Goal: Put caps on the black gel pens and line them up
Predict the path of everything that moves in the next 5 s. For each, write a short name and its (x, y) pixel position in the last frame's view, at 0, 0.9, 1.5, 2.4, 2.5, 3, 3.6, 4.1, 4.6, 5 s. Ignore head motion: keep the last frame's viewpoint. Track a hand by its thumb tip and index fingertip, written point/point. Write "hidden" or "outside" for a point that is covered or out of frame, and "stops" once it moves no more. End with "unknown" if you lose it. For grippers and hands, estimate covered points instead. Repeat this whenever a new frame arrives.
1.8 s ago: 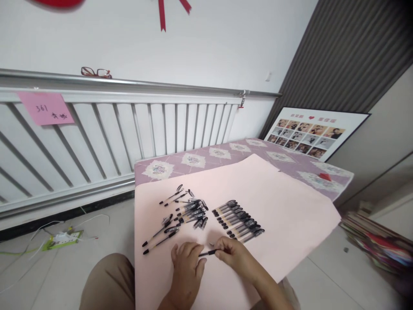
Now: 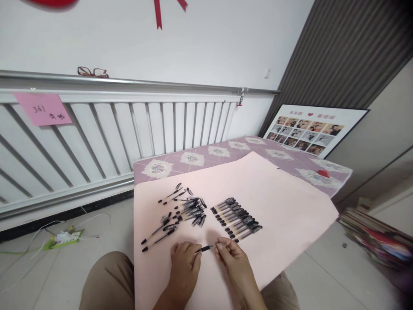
black gel pen: (199, 251) (200, 251) (201, 252) (202, 252) (201, 253) (201, 252) (201, 253) (201, 252) (202, 250) (192, 242)
small silver pen tip cone: (216, 245) (215, 251) hidden hidden hidden hidden hidden (213, 252) (215, 246) (201, 231)
left hand: (196, 254)/(203, 249) (198, 254)/(204, 248) (197, 254)/(205, 249) (197, 254)/(204, 252) (197, 254)/(204, 252) (197, 255)/(204, 252) (197, 254)/(204, 251) (198, 255)/(203, 250) (196, 253)/(203, 250) (191, 246)/(194, 242)
right hand: (217, 243)/(218, 241) (212, 251)/(212, 251) (212, 250)/(217, 261) (213, 248)/(214, 257) (211, 249)/(215, 259) (212, 250)/(216, 260) (211, 249)/(217, 260) (211, 249)/(214, 258) (218, 240)/(217, 255) (207, 224)/(199, 219)

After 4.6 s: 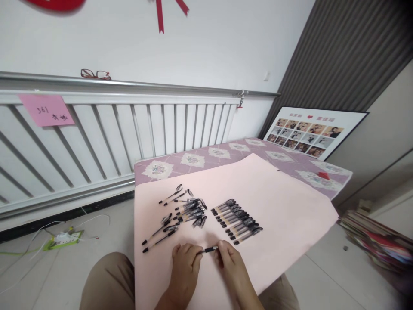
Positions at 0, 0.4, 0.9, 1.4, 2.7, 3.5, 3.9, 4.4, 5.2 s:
black gel pen: (203, 251) (193, 243) (191, 241) (193, 241) (196, 244) (203, 253) (205, 255) (205, 255) (212, 250)
black and clear pen cap: hidden hidden hidden hidden (213, 236) (227, 244) (222, 248) (218, 249) (226, 240)
small silver pen tip cone: (216, 247) (201, 232) (199, 228) (200, 229) (205, 234) (216, 245) hidden hidden hidden
left hand: (197, 254)/(204, 251) (192, 247)/(195, 243) (192, 246)/(194, 242) (193, 247)/(195, 241) (195, 249)/(199, 244) (199, 256)/(206, 253) (201, 259)/(208, 255) (201, 258)/(207, 256) (200, 258)/(205, 252)
right hand: (219, 241)/(217, 256) (207, 225)/(200, 220) (207, 225)/(202, 221) (206, 225)/(203, 224) (214, 237)/(211, 239) (229, 242)/(225, 240) (220, 247)/(216, 246) (214, 249)/(212, 249) (220, 240)/(221, 244)

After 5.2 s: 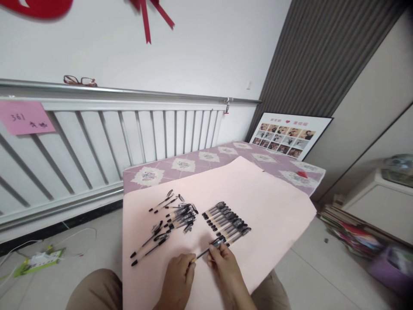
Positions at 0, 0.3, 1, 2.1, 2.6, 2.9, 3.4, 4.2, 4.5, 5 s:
black gel pen: (203, 254) (201, 253) (203, 249) (216, 205) (215, 205) (215, 206) (214, 206) (216, 204) (217, 204) hidden
black and clear pen cap: (216, 243) (214, 241) (213, 237) (224, 201) (223, 202) (223, 202) (222, 201) (221, 201) (221, 201) hidden
left hand: (191, 264)/(196, 257) (191, 263)/(196, 258) (192, 263)/(195, 263) (208, 207)/(206, 209) (206, 210)/(206, 210) (206, 208)/(207, 209) (202, 210)/(204, 210) (217, 206)/(215, 202) stops
right hand: (209, 244)/(211, 247) (202, 248)/(202, 250) (200, 251)/(204, 259) (258, 227)/(253, 227) (254, 225)/(250, 226) (254, 225)/(249, 226) (250, 224)/(246, 225) stops

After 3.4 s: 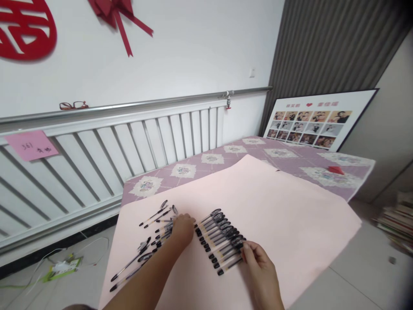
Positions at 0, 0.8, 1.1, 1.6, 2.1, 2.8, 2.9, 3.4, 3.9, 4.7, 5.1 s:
black gel pen: (206, 219) (210, 215) (213, 215) hidden hidden (226, 246) (230, 247) (233, 250) (234, 250) (235, 250) (237, 255)
black and clear pen cap: (216, 212) (216, 212) (218, 211) hidden hidden (241, 240) (245, 241) (247, 244) (248, 245) (248, 246) (251, 251)
left hand: (192, 224)/(195, 224) (211, 218)/(210, 213) (215, 220)/(214, 215) (214, 219)/(212, 214) (214, 217)/(212, 212) (227, 250)/(231, 248) (229, 254)/(233, 257) (226, 254)/(231, 259) (226, 252)/(231, 253) (225, 257)/(235, 257) (227, 259)/(236, 257)
right hand: (244, 244)/(241, 244) (245, 243)/(242, 244) (245, 241)/(242, 242) (245, 240)/(240, 241) (245, 239)/(241, 240) (240, 240)/(236, 235) (241, 242)/(237, 238) (240, 244)/(238, 245) unknown

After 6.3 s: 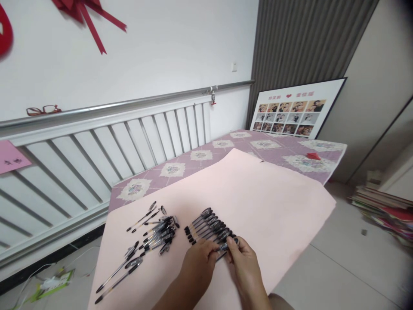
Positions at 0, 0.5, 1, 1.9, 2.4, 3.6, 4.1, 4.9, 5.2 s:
black gel pen: (220, 247) (196, 214) stops
black and clear pen cap: (232, 241) (204, 208) stops
left hand: (214, 253)/(221, 251) (195, 216)/(196, 215) (198, 214)/(196, 210) (160, 244)/(163, 242) (162, 251)/(165, 248) (158, 247)/(161, 247) (158, 248)/(162, 246) (153, 266)/(157, 259) (152, 267)/(156, 259)
right hand: (228, 237)/(231, 251) (232, 235)/(229, 242) (228, 234)/(226, 240) (214, 238)/(213, 241) (202, 246)/(202, 248) (179, 264)/(175, 262) (177, 266)/(171, 265) (177, 258)/(170, 250) (177, 256)/(171, 255)

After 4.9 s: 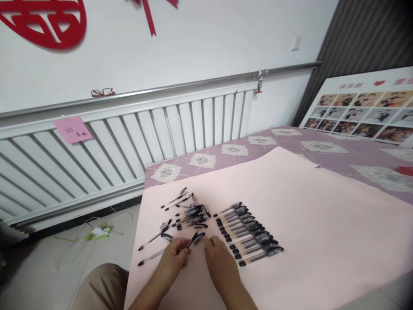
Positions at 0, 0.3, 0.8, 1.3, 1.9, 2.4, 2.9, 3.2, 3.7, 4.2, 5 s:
black gel pen: (189, 244) (189, 243) (188, 249) (193, 255) (198, 262) (198, 263) stops
small silver pen tip cone: hidden hidden hidden (211, 247) (214, 254) (214, 257) (214, 260) stops
left hand: (188, 248)/(190, 243) (188, 249)/(190, 242) (188, 254)/(192, 247) (190, 259)/(196, 255) (193, 266)/(201, 262) (193, 267)/(201, 264) (193, 269)/(201, 264) (194, 270)/(202, 266) stops
right hand: (211, 248)/(203, 239) (210, 246)/(204, 243) (212, 248)/(207, 249) (215, 252)/(210, 249) (216, 252)/(215, 250) (212, 257)/(212, 252) (213, 260)/(211, 257) (212, 262)/(210, 261) (211, 261)/(212, 269) (212, 259)/(210, 258) (211, 257)/(213, 269)

